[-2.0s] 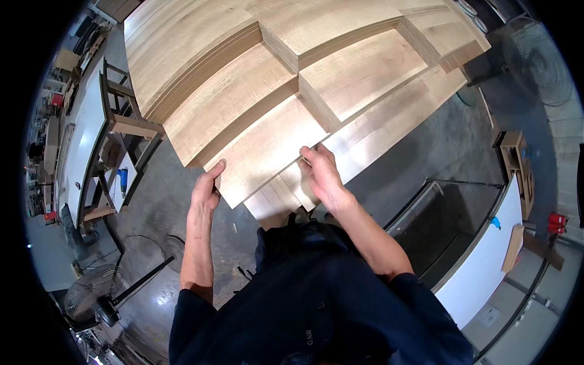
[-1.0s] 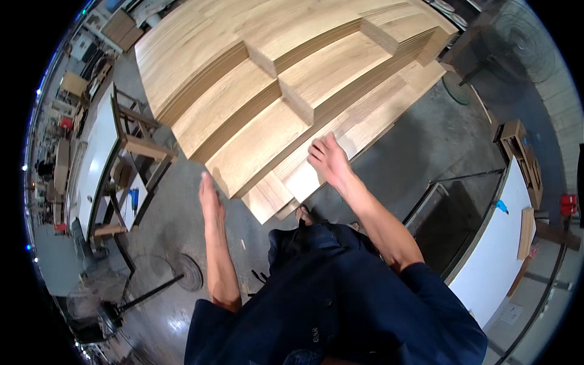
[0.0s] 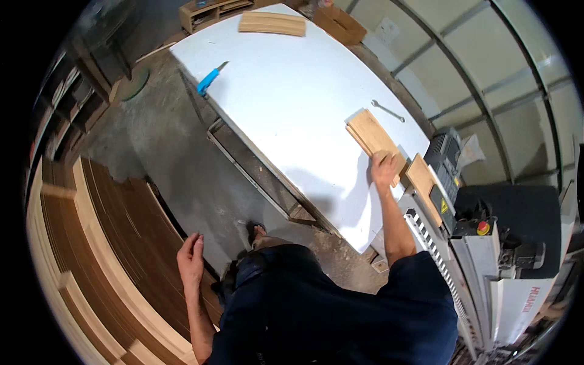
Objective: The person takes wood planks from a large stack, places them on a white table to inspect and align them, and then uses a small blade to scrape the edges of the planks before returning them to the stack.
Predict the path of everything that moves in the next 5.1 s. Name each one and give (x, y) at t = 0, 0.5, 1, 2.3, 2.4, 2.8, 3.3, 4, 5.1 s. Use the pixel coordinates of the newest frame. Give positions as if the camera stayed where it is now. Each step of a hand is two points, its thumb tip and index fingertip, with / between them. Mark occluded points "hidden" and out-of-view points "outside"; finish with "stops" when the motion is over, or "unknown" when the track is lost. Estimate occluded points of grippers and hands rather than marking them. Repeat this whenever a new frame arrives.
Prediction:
bundle of light wood planks: (373, 139) (381, 136) (386, 137) (356, 127) (356, 127) (364, 154) (361, 152) (367, 133) (216, 281)
light wood plank: (422, 184) (422, 184) (422, 184) (395, 174) (383, 171) (347, 162) (346, 163) hidden hidden
left hand: (199, 240)/(198, 234) (297, 156)/(297, 146) (344, 144)/(356, 127) (368, 162)/(371, 161) (358, 156)/(361, 153) (322, 134)/(323, 131) (327, 137)/(326, 136) (321, 122)/(327, 112) (198, 296)/(190, 292)
right hand: (375, 155)/(391, 153) (391, 158)/(406, 161) (386, 177)/(395, 187) (370, 172)/(366, 173) (363, 174)/(361, 176) (376, 203)/(374, 205) (375, 188)/(374, 190) (380, 187)/(385, 184) (264, 198)/(259, 195)

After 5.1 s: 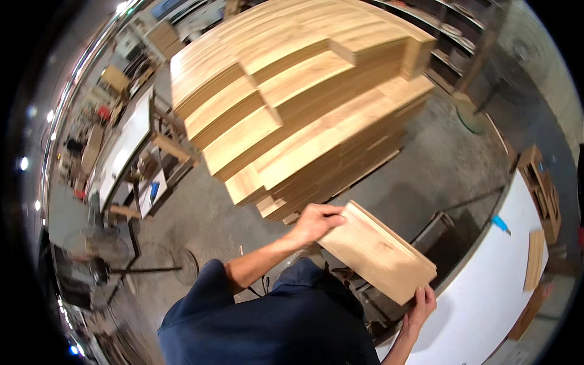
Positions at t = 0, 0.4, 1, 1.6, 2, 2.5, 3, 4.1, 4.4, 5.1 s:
bundle of light wood planks: (379, 253) (243, 172) (233, 144) (239, 139) (238, 137) (238, 137) (238, 137) hidden hidden hidden
left hand: (345, 220)/(347, 210) (209, 185)/(210, 182) (207, 170)/(210, 170) (210, 163)/(201, 164) (256, 178)/(260, 170) (284, 150)/(281, 146) (343, 215)/(341, 207) (441, 274)/(444, 274) (455, 282)/(464, 284) (469, 295)/(479, 295)
right hand: (421, 288)/(421, 283) (300, 157)/(304, 154) (284, 142)/(283, 147) (279, 137)/(282, 145) (296, 164)/(293, 168) (371, 221)/(363, 218) (434, 281)/(437, 277) (416, 316)/(428, 325) (417, 330)/(413, 344) (392, 344)/(386, 356)

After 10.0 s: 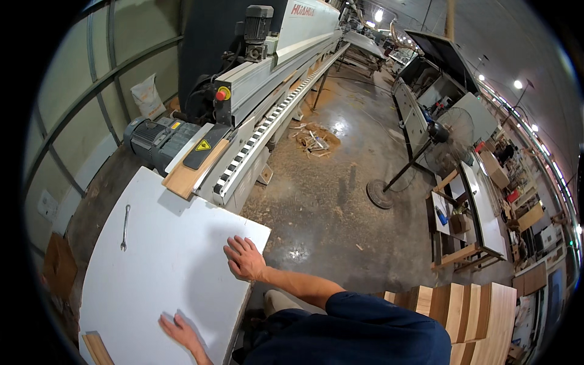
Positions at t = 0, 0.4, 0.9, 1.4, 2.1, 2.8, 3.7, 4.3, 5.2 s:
light wood plank: (190, 173) (190, 173) (185, 175) (185, 175) (184, 261) (195, 257) stops
light wood plank: hidden hidden hidden hidden (235, 118) (235, 118) (235, 118) (203, 147) (167, 269)
left hand: (174, 317)/(161, 315) (174, 226)/(175, 229) (176, 196)/(184, 198) (178, 194)/(182, 195) (173, 301)/(174, 298) (186, 282)/(168, 275) (166, 243)/(158, 245) (177, 191)/(178, 192) (175, 309)/(174, 306)
right hand: (233, 262)/(227, 246) (233, 264)/(227, 248) (232, 264)/(227, 249) (233, 264)/(227, 249) (232, 264)/(227, 249) (203, 286)/(192, 264) (212, 266)/(205, 241) (211, 263)/(207, 242) (218, 243)/(214, 232)

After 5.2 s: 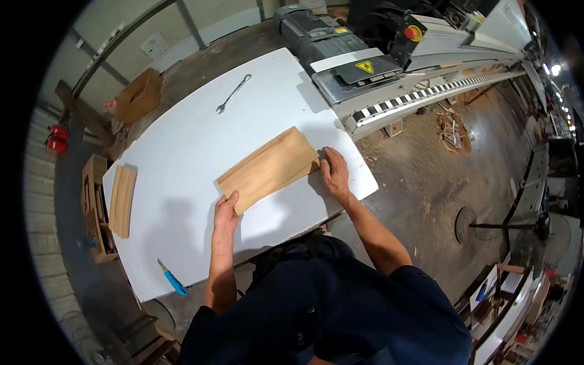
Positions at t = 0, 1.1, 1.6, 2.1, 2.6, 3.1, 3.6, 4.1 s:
light wood plank: (267, 168) (259, 160) (256, 157) (256, 155) (243, 167) (243, 167) hidden hidden
light wood plank: hidden (412, 72) (412, 72) (412, 72) (337, 82) (316, 109) (268, 170) (360, 183)
left hand: (235, 191)/(237, 187) (262, 200)/(243, 181) (268, 198)/(249, 179) (269, 197)/(251, 178) (268, 198)/(250, 178) (277, 167)/(275, 160) (235, 191)/(235, 186) (276, 168)/(265, 150)
right hand: (323, 162)/(327, 150) (315, 153)/(322, 152) (311, 143)/(317, 147) (310, 133)/(317, 139) (325, 105)/(317, 112) (300, 145)/(296, 152) (293, 175)/(292, 188) (291, 174)/(305, 153)

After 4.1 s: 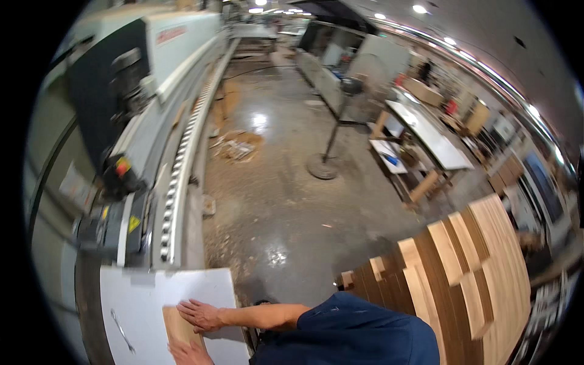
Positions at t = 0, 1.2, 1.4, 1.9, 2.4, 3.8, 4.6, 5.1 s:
light wood plank: hidden (172, 149) (172, 149) (172, 149) (172, 149) (143, 260) (175, 348) (176, 347)
left hand: (190, 339)/(173, 339) (184, 310)/(168, 307) (185, 308)/(169, 304) (182, 321)/(164, 320) (186, 324)/(172, 319) (183, 329)/(180, 325) outside (201, 357)/(183, 360)
right hand: (198, 331)/(184, 312) (222, 326)/(202, 304) (222, 325)/(202, 303) (224, 326)/(204, 305) (202, 336)/(185, 327) (161, 294)/(167, 300) (192, 311)/(201, 312) (190, 351)/(169, 331)

